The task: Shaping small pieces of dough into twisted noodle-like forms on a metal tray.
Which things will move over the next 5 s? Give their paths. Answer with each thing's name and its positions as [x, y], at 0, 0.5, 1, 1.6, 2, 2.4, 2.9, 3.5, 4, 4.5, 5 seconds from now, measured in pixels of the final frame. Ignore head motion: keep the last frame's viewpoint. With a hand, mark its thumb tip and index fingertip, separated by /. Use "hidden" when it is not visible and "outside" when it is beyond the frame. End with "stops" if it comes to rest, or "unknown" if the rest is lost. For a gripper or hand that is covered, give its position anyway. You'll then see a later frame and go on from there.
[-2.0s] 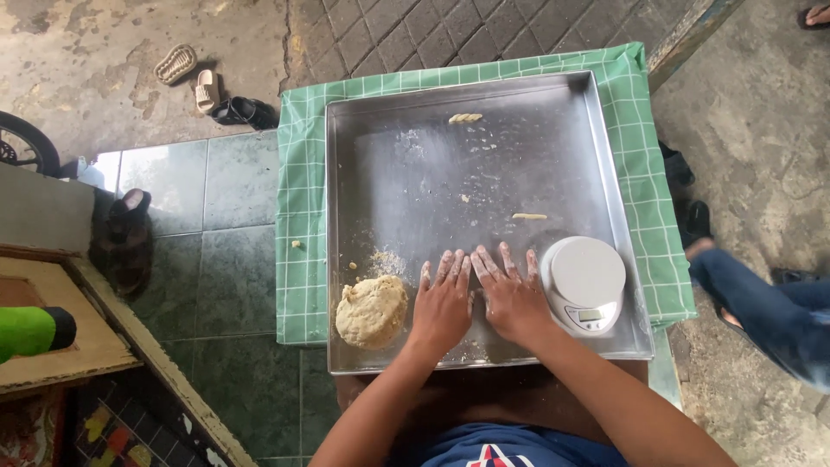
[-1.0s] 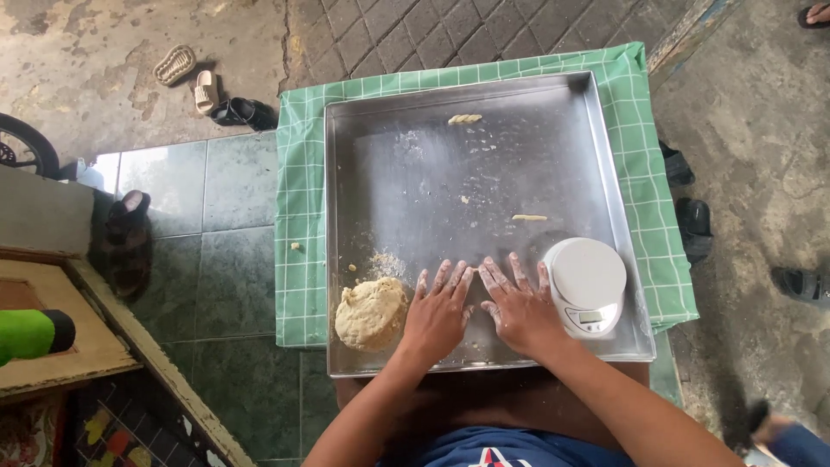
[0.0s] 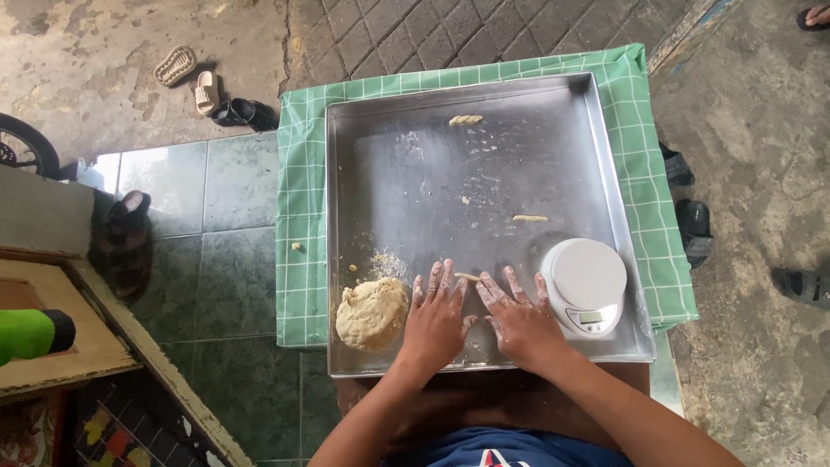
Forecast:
thin dough strand: [530, 218] [521, 226] [482, 262] [479, 289] [471, 279] [470, 280] [471, 289] [468, 293] [468, 291] [467, 289] [473, 296]
left hand: [478, 320]/[462, 283] [455, 273]/[459, 264] [463, 268]/[474, 264] [465, 274]/[471, 268] [468, 273]/[465, 270] [463, 272]/[461, 268] [455, 274]/[459, 268] [448, 278]/[458, 273] [455, 285]/[460, 279] [465, 287]/[461, 271] [459, 284]/[457, 276]
right hand: [489, 318]/[479, 286] [526, 223]/[525, 220] [479, 265]/[478, 259] [474, 275]/[469, 276] [464, 291]/[470, 273] [465, 287]/[465, 272] [472, 284]/[464, 282] [469, 286]/[467, 289] [459, 298]/[467, 286] [464, 296]/[471, 282] [481, 283]/[469, 289]

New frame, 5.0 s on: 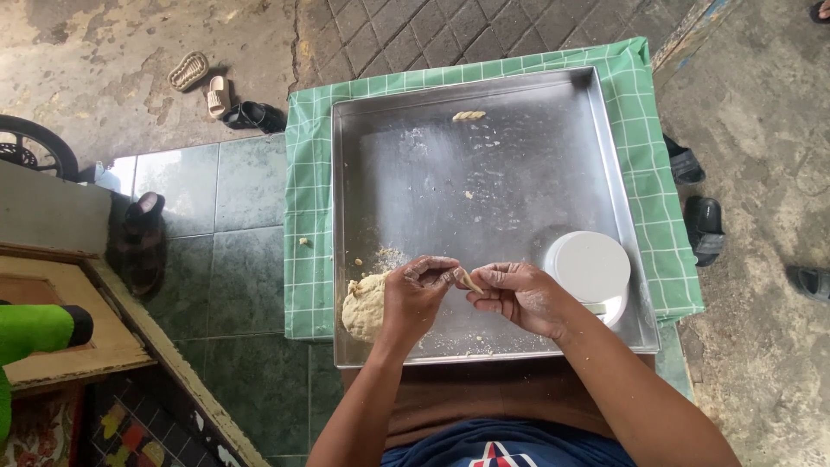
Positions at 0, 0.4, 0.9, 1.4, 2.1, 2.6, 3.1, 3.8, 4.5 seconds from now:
thin dough strand: [468, 280] [468, 282] [467, 283] [468, 281] [467, 274] [463, 268] [461, 266] [472, 264] [472, 263]
thin dough strand: [472, 283] [469, 284] [469, 284] [470, 282] [469, 274] [466, 268] [463, 267] [475, 264] [474, 263]
right hand: [481, 272]/[470, 279] [472, 292]/[472, 280] [461, 293]/[463, 282] [463, 298]/[471, 288] [469, 279]/[475, 270] [471, 278]/[475, 268] [472, 277]/[481, 269] [485, 262]/[491, 261] [494, 259]/[495, 262]

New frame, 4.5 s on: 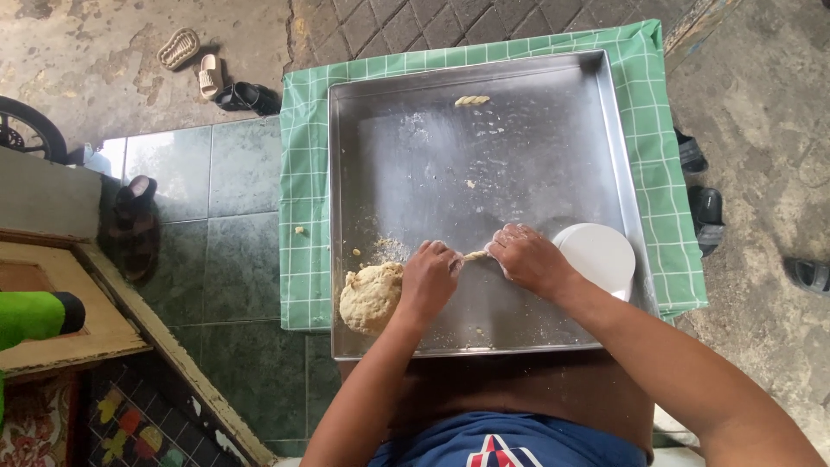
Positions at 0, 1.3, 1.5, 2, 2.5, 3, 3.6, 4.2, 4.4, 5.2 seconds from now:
thin dough strand: [473, 256] [472, 119] [473, 113] [470, 108] stops
thin dough strand: [476, 256] [475, 119] [475, 113] [472, 108] stops
left hand: [459, 260]/[459, 258] [456, 117]/[455, 118] [457, 113]/[457, 114] [453, 116]/[455, 115] [453, 119]/[455, 115] [453, 118]/[451, 109] [453, 119]/[449, 108] [420, 232]/[409, 194] [428, 296]/[397, 245] [393, 273]/[375, 251]
right hand: [497, 251]/[497, 254] [491, 112]/[497, 117] [492, 107]/[496, 112] [498, 105]/[492, 111] [504, 110]/[494, 113] [511, 106]/[494, 108] [513, 112]/[497, 110] [493, 270]/[477, 254] [487, 323]/[481, 305] [487, 328]/[490, 329]

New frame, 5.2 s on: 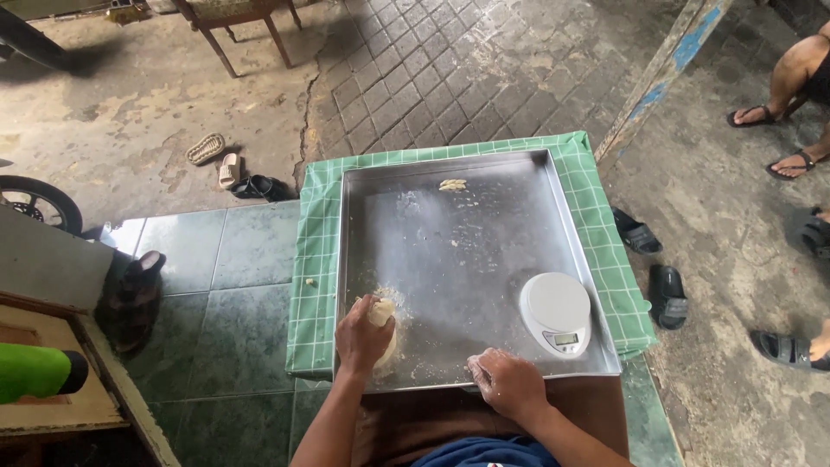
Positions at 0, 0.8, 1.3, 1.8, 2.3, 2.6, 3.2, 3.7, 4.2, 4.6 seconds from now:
small dough piece: hidden hidden hidden [416, 342] [475, 348] [474, 351] [471, 355] [571, 311] [565, 308] [567, 305]
left hand: [390, 317]/[374, 298] [398, 329]/[384, 311] [400, 333]/[387, 311] [400, 328]/[385, 306] [473, 353]/[472, 339] [472, 356]/[471, 351] [471, 355]/[470, 354] [475, 352]/[472, 349] [469, 358]/[471, 350] [474, 361]/[478, 340]
right hand: [475, 368]/[478, 371] [406, 323]/[415, 331] [402, 324]/[404, 319] [414, 352]/[417, 342] [478, 353]/[477, 347] [479, 347]/[479, 341] [474, 357]/[476, 349] [568, 313]/[570, 311] [568, 312]/[574, 313] [483, 364]/[493, 364]

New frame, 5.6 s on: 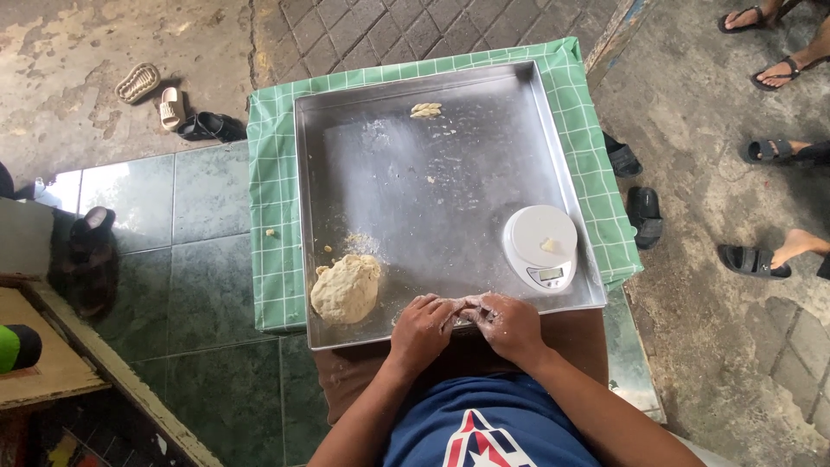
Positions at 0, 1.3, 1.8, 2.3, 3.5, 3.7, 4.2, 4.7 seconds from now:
small dough piece: [550, 244] [496, 271] hidden hidden hidden hidden hidden hidden
left hand: [458, 314]/[458, 309] [451, 318]/[448, 309] [449, 312]/[445, 312] [449, 313]/[441, 316] [439, 315]/[454, 307] [458, 315]/[452, 315] [446, 310]/[452, 308] [453, 310]/[454, 302]
right hand: [469, 312]/[477, 308] [495, 267]/[490, 276] [495, 272]/[490, 288] [488, 284]/[481, 261] [486, 281]/[477, 273] [491, 279]/[480, 271] [485, 283]/[476, 272] [481, 285]/[476, 285]

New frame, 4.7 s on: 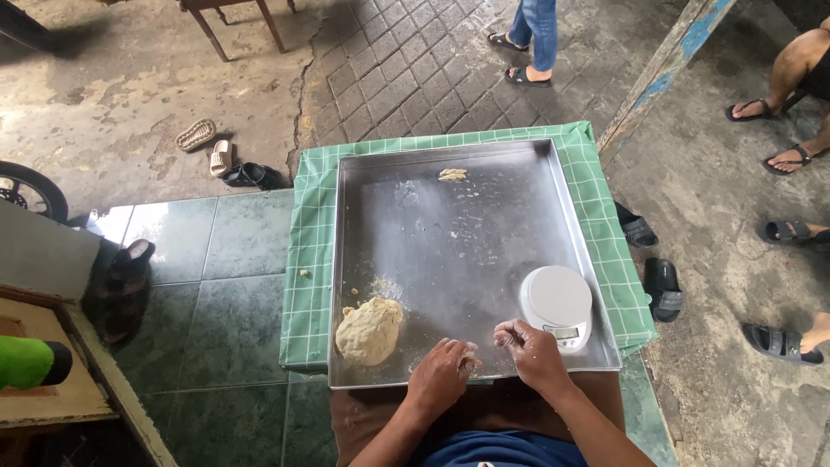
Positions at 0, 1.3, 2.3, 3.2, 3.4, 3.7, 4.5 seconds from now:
left hand: [472, 359]/[473, 351] [472, 360]/[469, 360] [456, 339]/[453, 350] [457, 338]/[455, 340] stops
right hand: [500, 336]/[495, 336] [483, 297]/[471, 283] [422, 246]/[444, 210] [415, 245]/[442, 207] [427, 290]/[454, 245] [418, 249]/[438, 209] [415, 201]/[427, 169]

